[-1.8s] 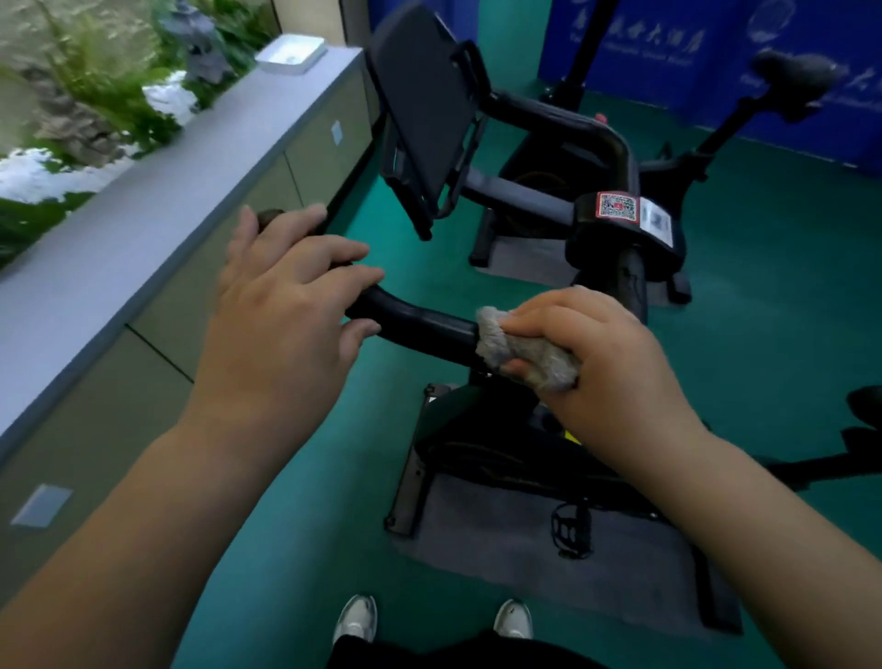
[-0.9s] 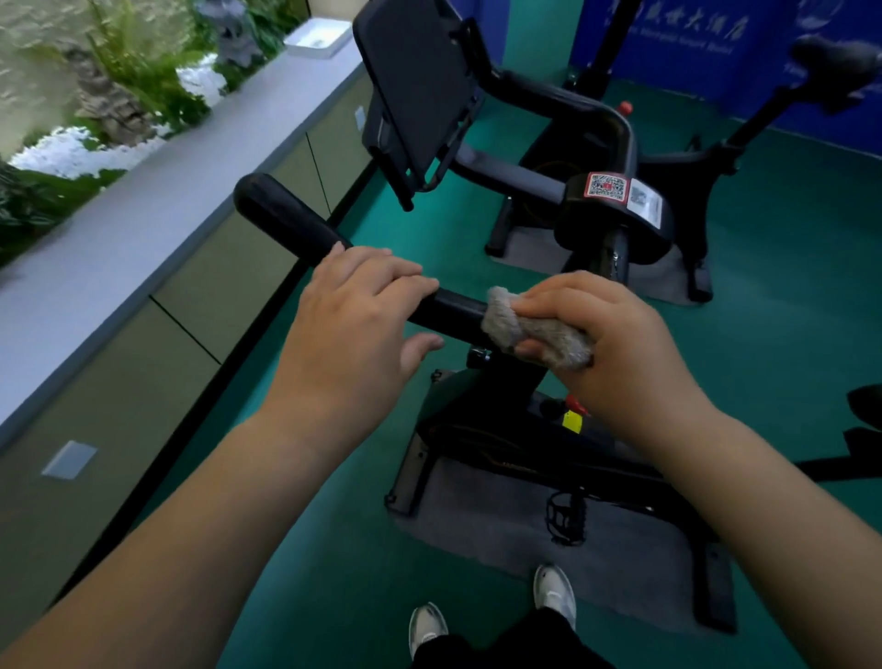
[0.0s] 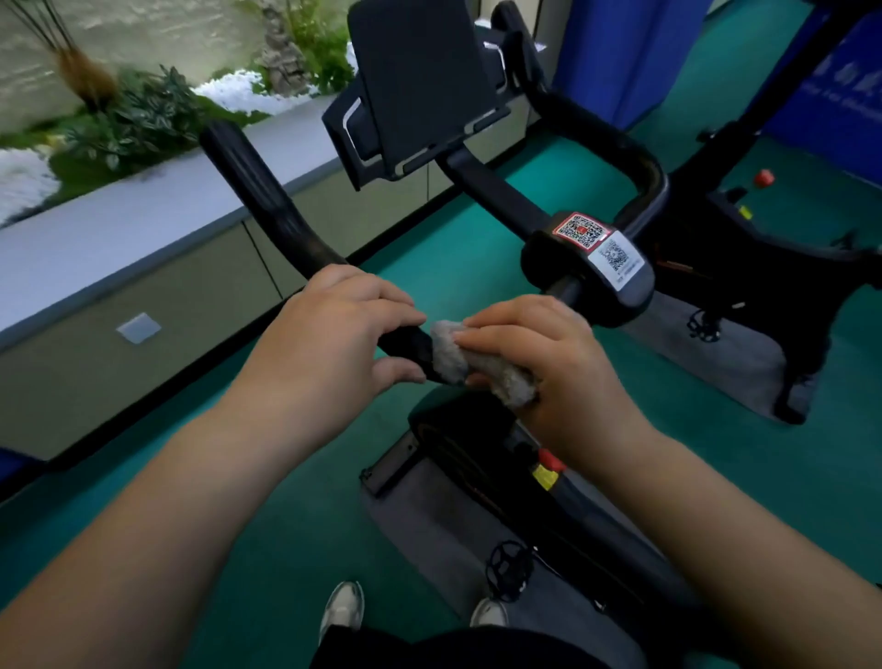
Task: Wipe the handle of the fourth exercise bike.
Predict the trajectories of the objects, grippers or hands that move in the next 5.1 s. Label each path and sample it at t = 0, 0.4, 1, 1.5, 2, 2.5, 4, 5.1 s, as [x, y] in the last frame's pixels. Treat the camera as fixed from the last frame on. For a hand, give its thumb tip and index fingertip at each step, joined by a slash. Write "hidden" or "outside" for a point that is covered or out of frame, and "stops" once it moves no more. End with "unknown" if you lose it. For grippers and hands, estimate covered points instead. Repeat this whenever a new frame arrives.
gray cleaning cloth: [482, 364] [495, 375] [514, 348] [498, 362] [482, 377] [562, 280] [482, 324] [303, 196]
left hand: [424, 373]/[421, 311] [429, 367]/[423, 308] [430, 362]/[421, 307] [428, 364]/[419, 310] [428, 368]/[417, 313] [428, 368]/[418, 312] [435, 368]/[404, 303] [237, 183]/[213, 101]
right hand: [461, 360]/[461, 331] [479, 369]/[477, 343] [494, 345]/[489, 319] [479, 359]/[478, 334] [466, 375]/[466, 348] [546, 291]/[535, 253] [454, 354]/[439, 326] [266, 211]/[280, 171]

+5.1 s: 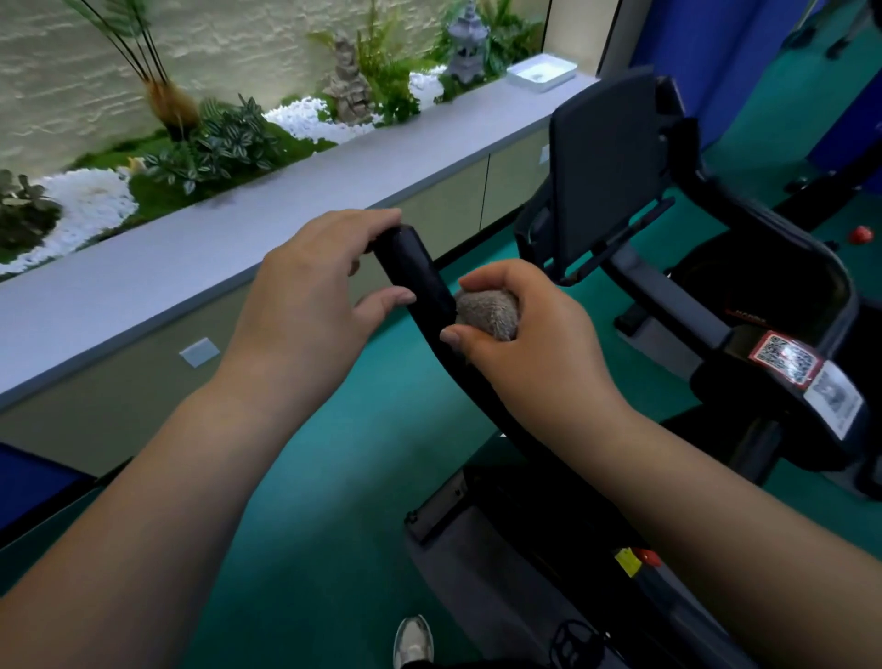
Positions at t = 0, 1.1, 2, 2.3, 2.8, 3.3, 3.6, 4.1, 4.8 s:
gray cleaning cloth: [487, 313] [432, 318] [342, 403] [340, 389] [358, 391] [368, 299] [396, 348] [393, 343] [406, 365]
left hand: [411, 293]/[398, 206] [399, 300]/[408, 241] [358, 397]/[345, 366] [322, 366]/[330, 326] [379, 389]/[346, 341] [387, 291]/[360, 261] [415, 341]/[397, 310] [410, 343]/[385, 313] [418, 350]/[394, 343]
right hand: [442, 326]/[463, 285] [389, 355]/[428, 271] [384, 389]/[388, 385] [361, 459]/[342, 364] [471, 371]/[440, 322] [445, 324]/[423, 244] [448, 324]/[424, 246] [447, 325]/[425, 243] [503, 378]/[469, 336]

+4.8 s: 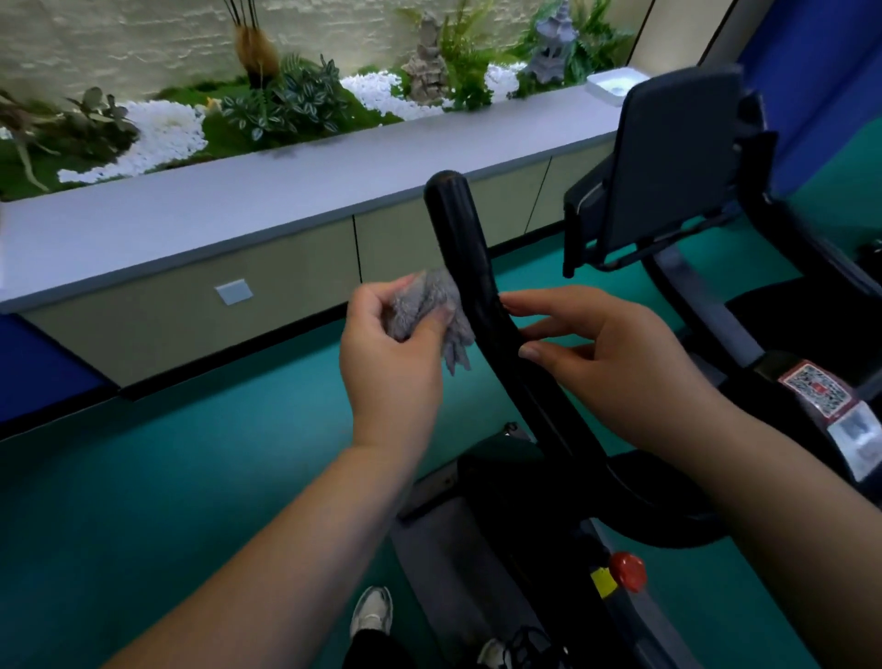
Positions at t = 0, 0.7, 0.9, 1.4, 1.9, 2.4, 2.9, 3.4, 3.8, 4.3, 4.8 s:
gray cleaning cloth: [430, 313] [505, 431] [469, 377] [501, 435] [599, 555] [725, 569] [744, 543] [733, 574] [705, 527] [814, 485] [749, 516]
left hand: [444, 303]/[423, 288] [521, 427]/[507, 396] [482, 367]/[464, 348] [511, 416]/[493, 407] [599, 528]/[585, 543] [720, 535]/[696, 556] [750, 514]/[714, 522] [733, 547]/[699, 555] [717, 528]/[722, 482] [813, 510]/[797, 449] [737, 528]/[744, 478]
right hand: [521, 346]/[497, 296] [572, 404]/[548, 378] [581, 414]/[556, 386] [639, 448]/[619, 432] [711, 473]/[704, 467] [767, 481]/[750, 465] [789, 479]/[758, 454] [778, 475]/[757, 455] [791, 475]/[759, 460] [789, 438]/[765, 409] [771, 449]/[740, 430]

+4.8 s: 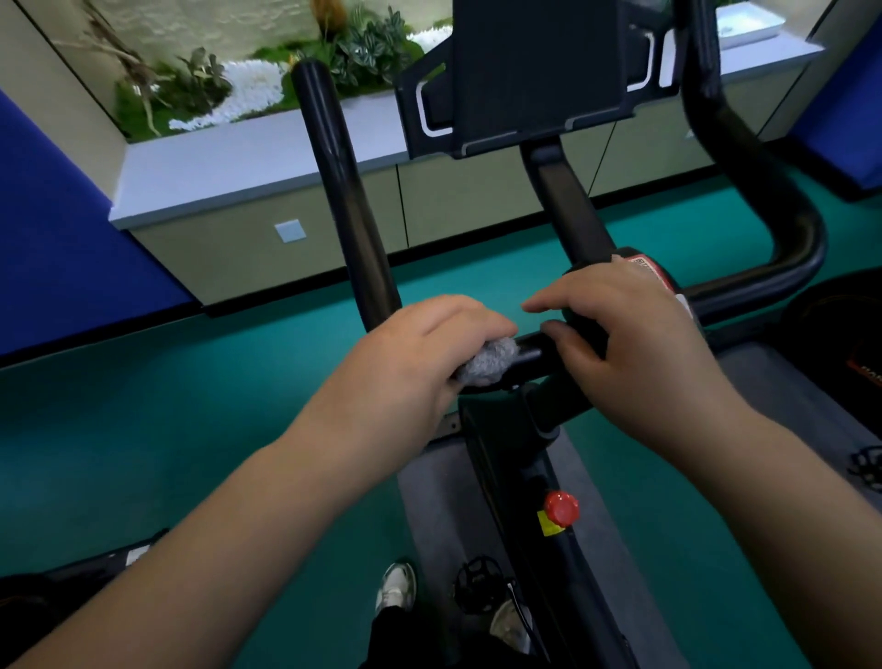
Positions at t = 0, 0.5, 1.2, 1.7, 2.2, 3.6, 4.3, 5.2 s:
gray cleaning cloth: [487, 360] [373, 254] [335, 157] [337, 166] [335, 145] [338, 162] [387, 326] [93, 554]
left hand: [461, 362]/[501, 333] [344, 267]/[384, 233] [321, 148]/[340, 141] [330, 176]/[344, 158] [327, 148]/[335, 136] [318, 171]/[344, 163] [341, 365]/[390, 313] [111, 547]/[75, 542]
right hand: [553, 321]/[532, 303] [435, 325]/[430, 308] [365, 293]/[383, 248] [360, 277]/[372, 233] [350, 258]/[364, 212] [392, 254]/[386, 211] [465, 274]/[428, 240] [214, 458]/[174, 459]

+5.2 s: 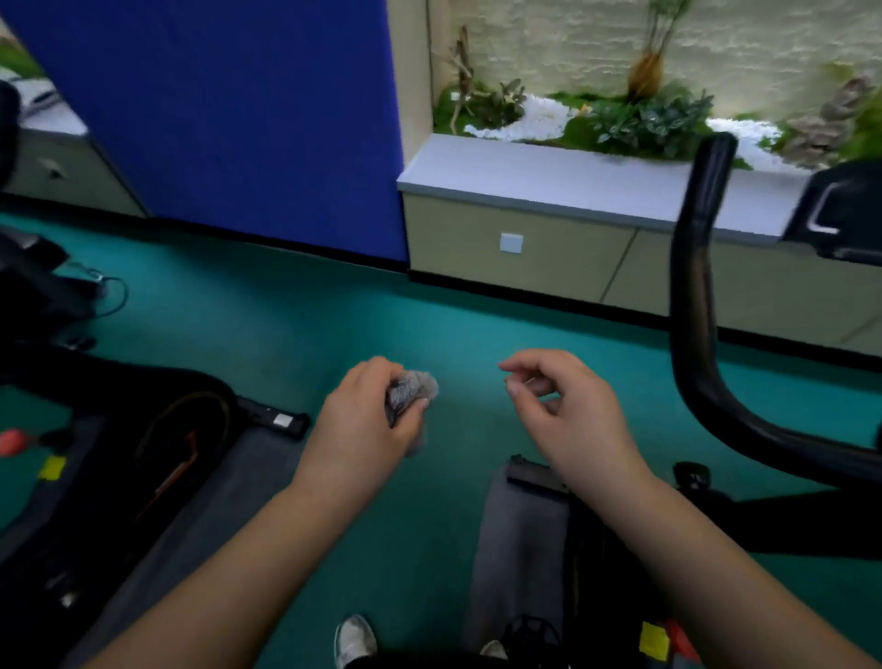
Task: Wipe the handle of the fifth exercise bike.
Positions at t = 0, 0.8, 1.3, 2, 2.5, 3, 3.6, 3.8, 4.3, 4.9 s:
gray cleaning cloth: [411, 400] [8, 469] outside outside outside outside outside outside outside outside
left hand: [421, 402]/[406, 386] [43, 482]/[3, 454] outside outside outside outside outside outside outside outside/[10, 78]
right hand: [510, 385]/[498, 370] [157, 419]/[156, 385] [79, 345]/[78, 321] outside [15, 191]/[17, 167] [20, 122]/[7, 87] [19, 115]/outside [20, 114]/outside [32, 121]/outside [55, 132]/[15, 92]

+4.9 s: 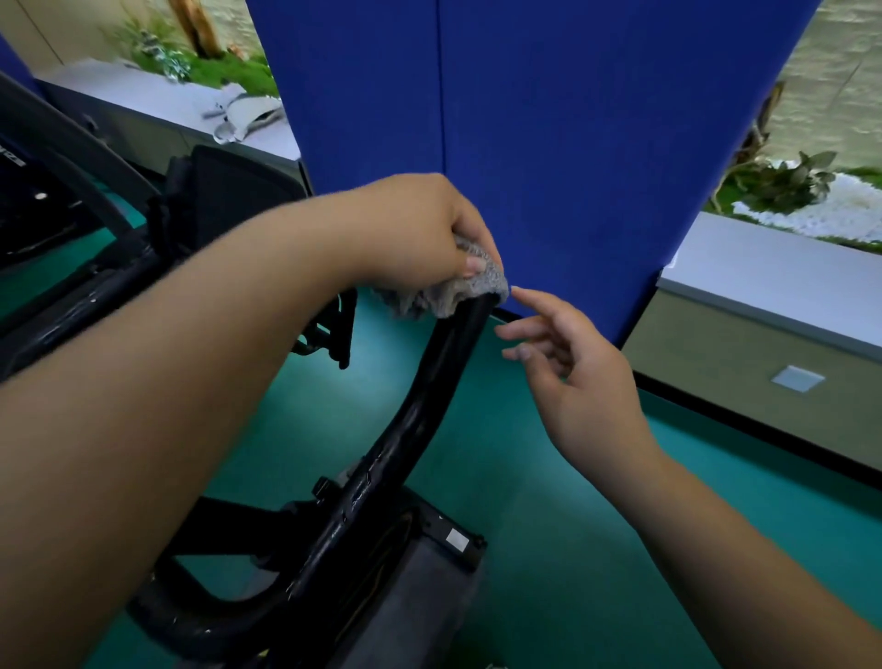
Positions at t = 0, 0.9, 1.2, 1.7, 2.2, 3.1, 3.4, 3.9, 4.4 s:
gray cleaning cloth: [448, 286] [454, 325] [428, 395] [349, 484] [263, 597] [334, 535] [304, 571] [178, 634] [118, 577]
left hand: [483, 255]/[505, 265] [443, 363]/[455, 323] [420, 413]/[435, 376] [370, 518]/[366, 467] [283, 594]/[318, 529] [343, 566]/[351, 523] [322, 596]/[318, 555] [189, 667]/[206, 613] [114, 607]/[129, 572]
right hand: [526, 349]/[510, 294] [493, 344]/[489, 277] [480, 358]/[492, 274] [441, 394]/[468, 326] [416, 422]/[466, 344] [399, 479]/[438, 414] [360, 520]/[373, 471] [333, 528]/[328, 498] [292, 547]/[292, 518]

